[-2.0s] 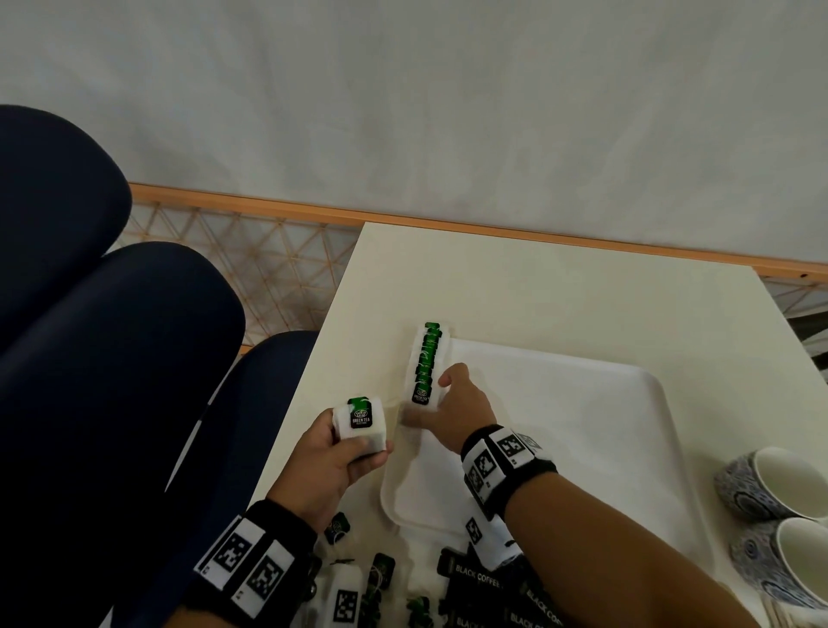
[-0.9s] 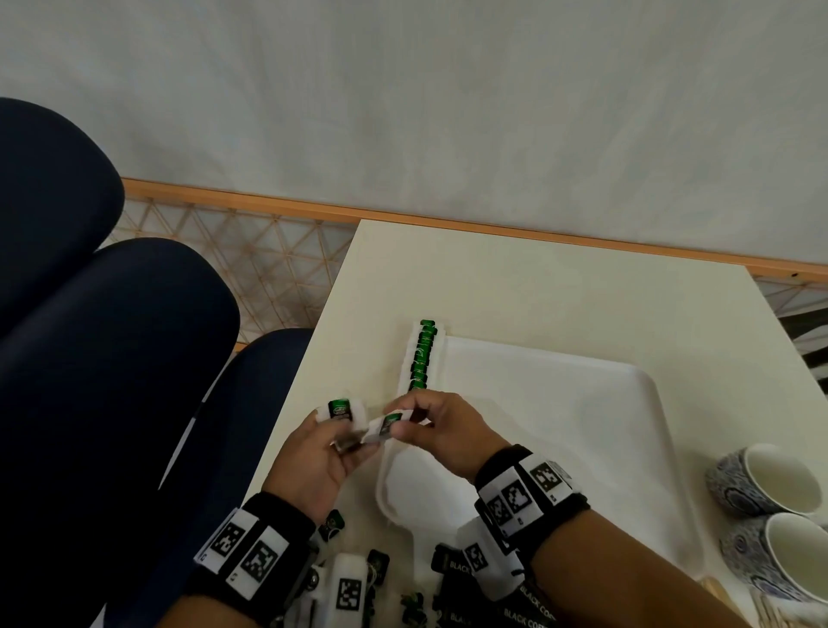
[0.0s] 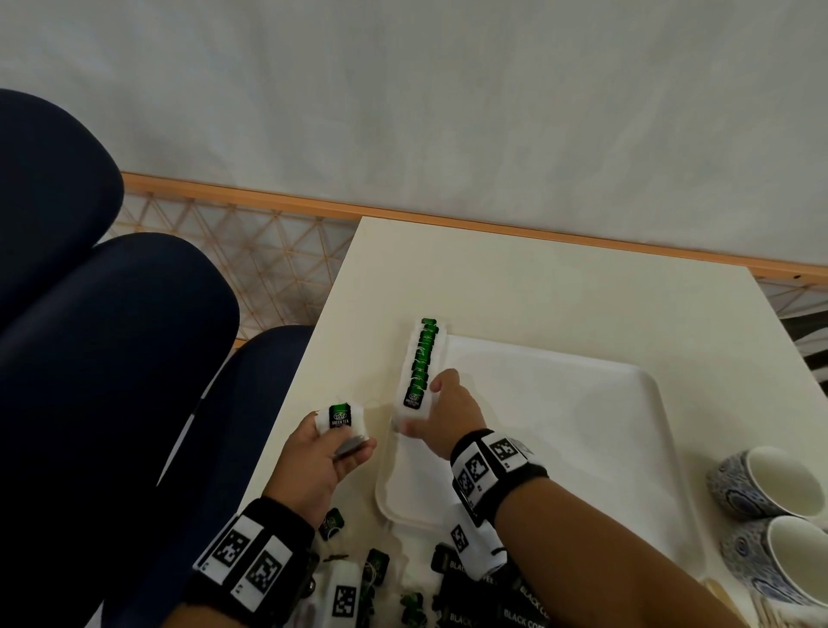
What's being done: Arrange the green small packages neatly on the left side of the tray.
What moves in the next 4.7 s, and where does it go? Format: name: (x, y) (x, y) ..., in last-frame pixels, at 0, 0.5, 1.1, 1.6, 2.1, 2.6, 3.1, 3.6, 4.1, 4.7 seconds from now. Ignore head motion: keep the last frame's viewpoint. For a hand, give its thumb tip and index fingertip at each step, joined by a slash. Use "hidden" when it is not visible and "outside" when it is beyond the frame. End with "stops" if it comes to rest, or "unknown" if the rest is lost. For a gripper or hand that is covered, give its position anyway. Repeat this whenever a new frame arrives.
small stack of green-label tea bags: (340, 421) (361, 422) (343, 416) (367, 406) (363, 422) (352, 423) (356, 423) (369, 441) (356, 442) (351, 434)
green-label tea bag: hidden hidden (393, 407) (381, 431) (402, 400) (410, 411) (412, 408) hidden hidden hidden
green-label tea bag: hidden hidden hidden hidden hidden hidden hidden (374, 418) (409, 418) (412, 413)
left hand: (351, 426)/(356, 416) (372, 435)/(381, 419) (355, 430)/(360, 410) (364, 411)/(392, 405) (362, 421)/(377, 422) (348, 423)/(360, 426) (351, 425)/(366, 429) (368, 427)/(382, 436) (357, 442)/(362, 430) (361, 445)/(348, 404)
right hand: (395, 423)/(433, 389) (374, 422)/(382, 404) (409, 404)/(408, 399) (393, 413)/(389, 408) (415, 390)/(419, 386) (423, 398)/(419, 398) (403, 430)/(422, 391) (382, 422)/(403, 433) (418, 410)/(435, 424) (394, 427)/(429, 397)

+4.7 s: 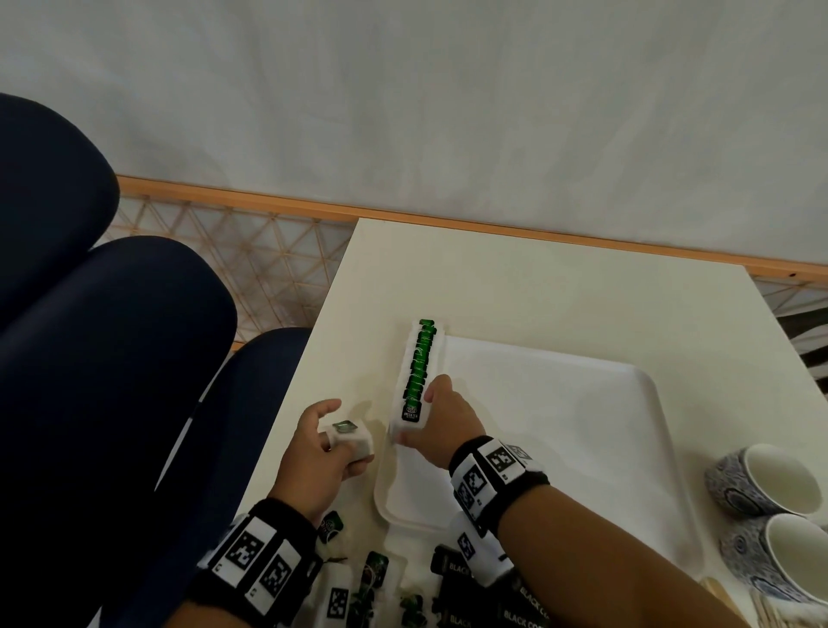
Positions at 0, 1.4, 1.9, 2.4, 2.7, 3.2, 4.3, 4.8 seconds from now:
small stack of green-label tea bags: (349, 436) (407, 441) (396, 450) (396, 450) (396, 450) (396, 450) hidden hidden
small bunch of green-label tea bags: hidden hidden hidden (261, 620) outside outside (359, 465) (315, 443)
green-label tea bag: hidden hidden hidden hidden hidden hidden (360, 512) (404, 446)
left hand: (360, 447)/(346, 406) (313, 456)/(322, 441) (273, 590)/(274, 560) outside/(248, 580) outside/(265, 618) outside/(265, 610) (346, 459)/(381, 472) (319, 451)/(326, 458)
right hand: (392, 428)/(427, 398) (396, 447)/(426, 416) (326, 573)/(352, 548) (311, 614)/(320, 551) outside/(330, 562) outside/(335, 608) (369, 509)/(376, 509) (406, 446)/(417, 448)

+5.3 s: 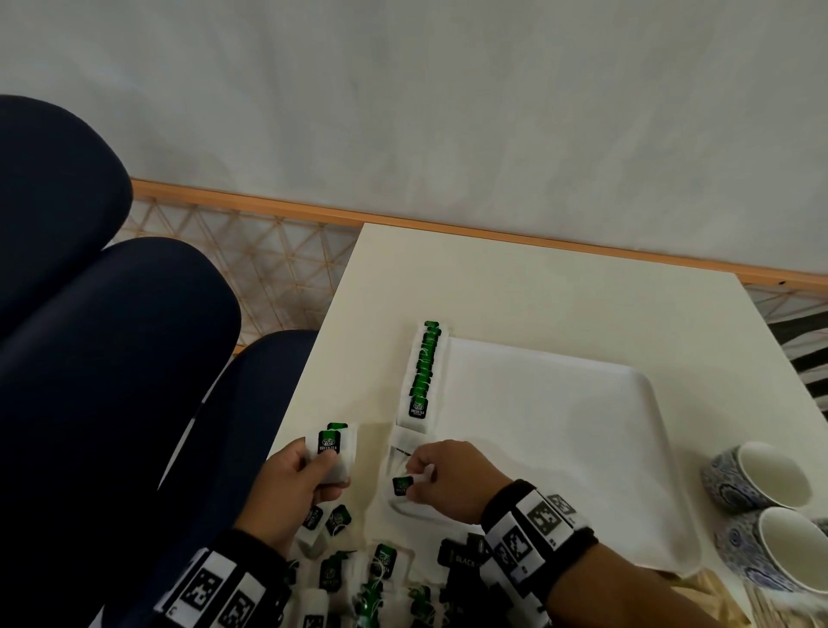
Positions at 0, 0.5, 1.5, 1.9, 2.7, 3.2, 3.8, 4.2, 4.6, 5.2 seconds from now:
small bunch of green-label tea bags: (330, 448) (330, 452) (355, 444) (376, 451) (346, 446) (353, 444) (411, 455) (410, 447) (410, 444) (411, 440)
green-label tea bag: (404, 486) (413, 444) (412, 428) hidden hidden hidden hidden hidden hidden hidden
left hand: (330, 454)/(334, 465) (328, 459)/(331, 470) (355, 467)/(365, 450) (376, 469)/(388, 443) (355, 469)/(358, 445) (363, 467)/(363, 442) (348, 460)/(349, 437) (324, 461)/(330, 440) (315, 531)/(311, 494) (316, 509)/(302, 513)
right hand: (406, 490)/(414, 486) (415, 446)/(427, 444) (400, 445)/(426, 420) (395, 424)/(394, 441) (400, 450)/(425, 418) (395, 441)/(418, 426) (418, 455)/(440, 468) (402, 460)/(429, 435) (387, 460)/(399, 440) (334, 523)/(355, 503)

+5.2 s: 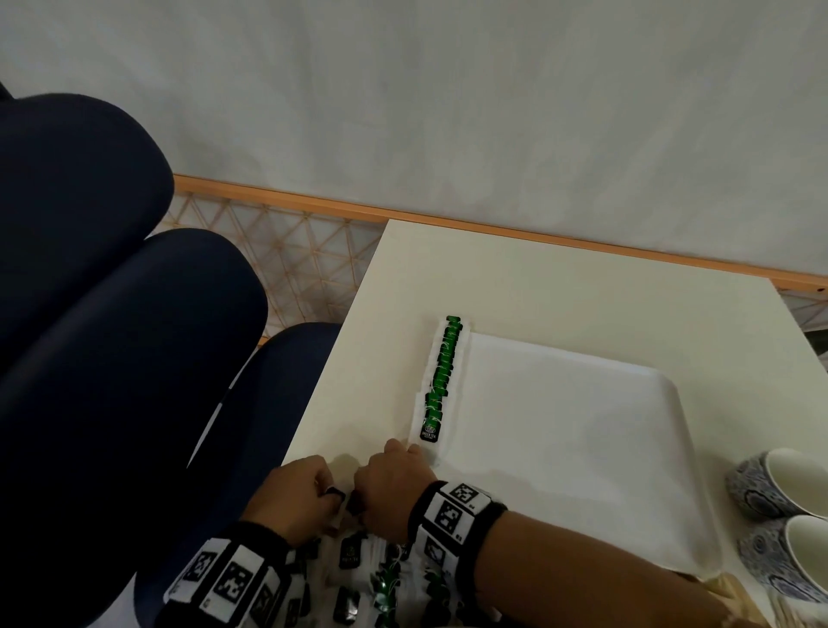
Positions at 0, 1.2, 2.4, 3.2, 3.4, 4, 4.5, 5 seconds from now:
green-label tea bag: (354, 502) (433, 459) hidden hidden hidden hidden hidden hidden
green-label tea bag: (334, 497) (345, 478) (380, 455) (413, 467) (434, 447) (432, 450) stops
left hand: (338, 490)/(325, 493) (348, 476)/(355, 445) (400, 456)/(381, 444) (408, 471)/(409, 434) (388, 441)/(397, 420) (352, 452)/(357, 432) (339, 461)/(340, 444) (367, 572)/(373, 526)
right hand: (354, 504)/(375, 488) (435, 450)/(456, 463) (381, 482)/(388, 443) (403, 489)/(401, 477) (418, 463)/(431, 469) (411, 465)/(448, 431) (411, 464)/(444, 422) (390, 511)/(400, 501)

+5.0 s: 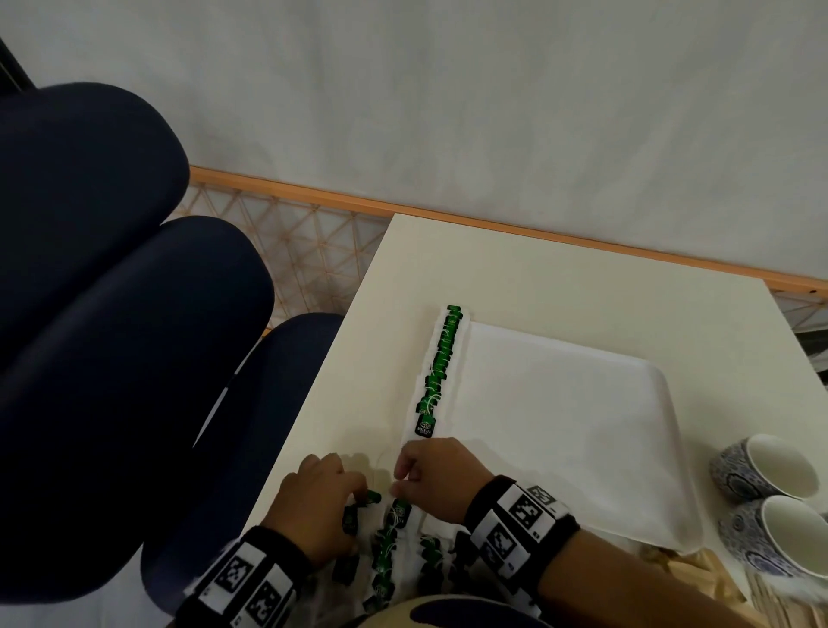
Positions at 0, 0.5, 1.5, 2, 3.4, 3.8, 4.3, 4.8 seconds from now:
green-label tea bag: hidden hidden (411, 433) (434, 440) hidden hidden hidden hidden
green-label tea bag: hidden hidden (389, 443) (368, 426) (411, 440) (425, 443) (426, 435) hidden
green-label tea bag: hidden (360, 516) (368, 446) (345, 434) (373, 437) (356, 436) (359, 439) (395, 437)
left hand: (365, 536)/(372, 496) (373, 520)/(355, 527) (386, 455)/(375, 452) (353, 437)/(352, 434) (373, 440)/(386, 439) (356, 435)/(366, 437) (359, 439)/(367, 441) (391, 442)/(381, 453)
right hand: (389, 481)/(398, 473) (391, 522)/(392, 495) (403, 457)/(411, 460) (430, 450)/(449, 464) (417, 446)/(432, 463) (430, 443)/(442, 454) (409, 449)/(440, 429) (389, 459)/(399, 458)

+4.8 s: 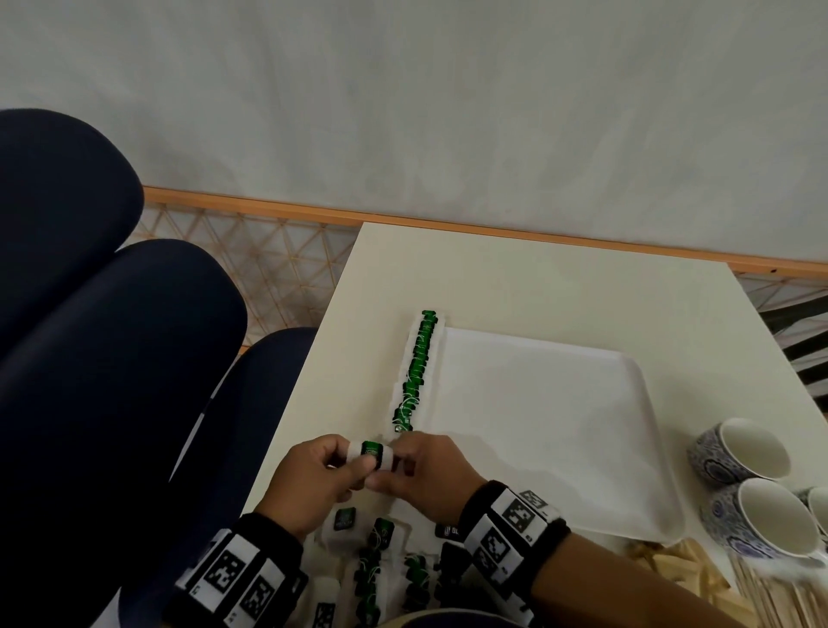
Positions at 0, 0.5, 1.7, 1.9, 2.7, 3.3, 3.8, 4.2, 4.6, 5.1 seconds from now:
green-label tea bag: (370, 456) (409, 457) hidden hidden hidden hidden hidden hidden hidden hidden
green-label tea bag: (344, 522) (346, 519) (366, 485) (376, 476) (412, 468) (406, 455) hidden hidden hidden hidden
left hand: (367, 461)/(358, 474) (352, 514)/(331, 494) (362, 497)/(347, 492) (376, 498)/(358, 492) (355, 485)/(363, 481) (362, 479)/(373, 474) (381, 455)/(377, 409) (385, 445)/(374, 399) (397, 420)/(384, 377) (400, 388)/(391, 354)
right hand: (364, 480)/(375, 478) (408, 466)/(428, 479) (365, 500)/(370, 486) (377, 480)/(391, 491) (396, 476)/(427, 482) (391, 462)/(415, 451) (420, 456)/(425, 466) (425, 420)/(438, 401) (425, 401)/(444, 376) (432, 370)/(448, 358)

